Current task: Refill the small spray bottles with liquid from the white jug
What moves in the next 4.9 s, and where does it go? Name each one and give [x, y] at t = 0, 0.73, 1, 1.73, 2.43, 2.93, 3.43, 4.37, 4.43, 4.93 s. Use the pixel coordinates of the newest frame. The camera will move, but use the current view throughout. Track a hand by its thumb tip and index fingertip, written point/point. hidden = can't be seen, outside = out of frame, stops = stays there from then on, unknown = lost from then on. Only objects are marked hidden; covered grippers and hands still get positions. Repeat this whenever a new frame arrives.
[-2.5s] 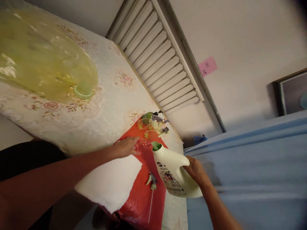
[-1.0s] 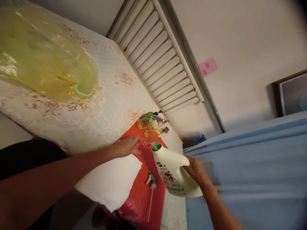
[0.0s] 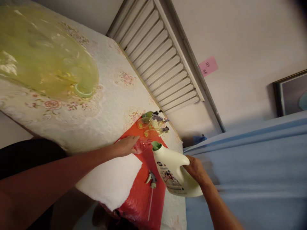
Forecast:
white detergent jug with green spout: [175, 171] [175, 171] [175, 171] [170, 168] [170, 157] [167, 155] [164, 152] [156, 146] stops
pink translucent spray bottle: [141, 146] [141, 145] [141, 146] [141, 145] [142, 145] [142, 145] [142, 140] [138, 165] [138, 167] [147, 186]
left hand: [135, 150]/[140, 140] [136, 151]/[140, 140] [136, 150]/[140, 141] [140, 151]/[142, 136] [141, 151]/[144, 139] [139, 150]/[142, 137] [142, 147]/[143, 134] unknown
right hand: [183, 163]/[184, 166] [183, 163]/[183, 166] [182, 164]/[182, 166] [179, 165]/[179, 166] [179, 160]/[179, 156] [176, 162]/[176, 156] [171, 159]/[174, 154] [165, 163]/[167, 157] [165, 168]/[166, 164] [154, 182]/[154, 182]

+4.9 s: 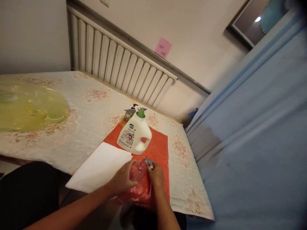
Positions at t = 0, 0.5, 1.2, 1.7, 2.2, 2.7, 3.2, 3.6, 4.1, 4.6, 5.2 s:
grey and green trigger spray head: [150, 164] [165, 169] [176, 179] [177, 161] [154, 164] [152, 166] [149, 165] [149, 165] [149, 162] [151, 162] [152, 162]
left hand: [134, 181]/[136, 161] [139, 182]/[142, 161] [138, 183]/[141, 161] [138, 184]/[141, 161] stops
right hand: [149, 166]/[151, 167] [164, 172]/[162, 173] [168, 179]/[169, 176] [170, 157]/[172, 152] [149, 165]/[150, 158] [148, 168]/[147, 162] [147, 168]/[149, 164] [146, 170]/[147, 163] [145, 169]/[150, 161] [146, 170]/[148, 165] [145, 170]/[148, 164]

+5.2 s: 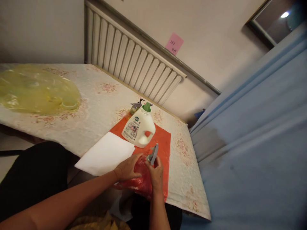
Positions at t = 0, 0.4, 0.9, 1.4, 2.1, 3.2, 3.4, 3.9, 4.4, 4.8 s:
pink translucent spray bottle: [142, 165] [142, 165] [142, 165] [142, 165] [142, 166] [141, 165] [141, 165] [142, 166] [144, 164] [158, 154]
grey and green trigger spray head: [153, 155] [154, 154] [154, 154] [154, 154] [155, 155] [155, 156] [155, 155] [154, 155] [157, 154] [173, 146]
left hand: [139, 175]/[144, 154] [139, 176]/[144, 154] [139, 176]/[144, 154] [139, 176]/[144, 155] [139, 176]/[144, 154] [139, 176]/[143, 152] [138, 178]/[142, 151] [126, 152]/[130, 148] [126, 152]/[129, 147] [125, 152]/[127, 146]
right hand: [147, 161]/[149, 156] [148, 161]/[149, 155] [147, 161]/[150, 155] [146, 161]/[150, 156] [148, 161]/[150, 155] [148, 163]/[153, 156] [148, 167]/[154, 156] [138, 169]/[149, 156] [141, 165]/[150, 157] [158, 153]/[165, 148]

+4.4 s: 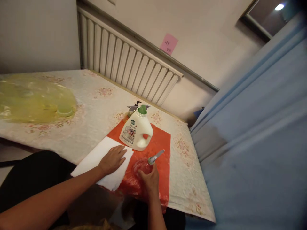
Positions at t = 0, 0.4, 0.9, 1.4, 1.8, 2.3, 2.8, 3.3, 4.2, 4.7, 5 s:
pink translucent spray bottle: [142, 169] [157, 157] [170, 136] [170, 134] stops
grey and green trigger spray head: [155, 157] [172, 147] [180, 128] [179, 127] stops
right hand: [140, 169]/[149, 160] [157, 156]/[164, 150] [168, 133]/[174, 133] unknown

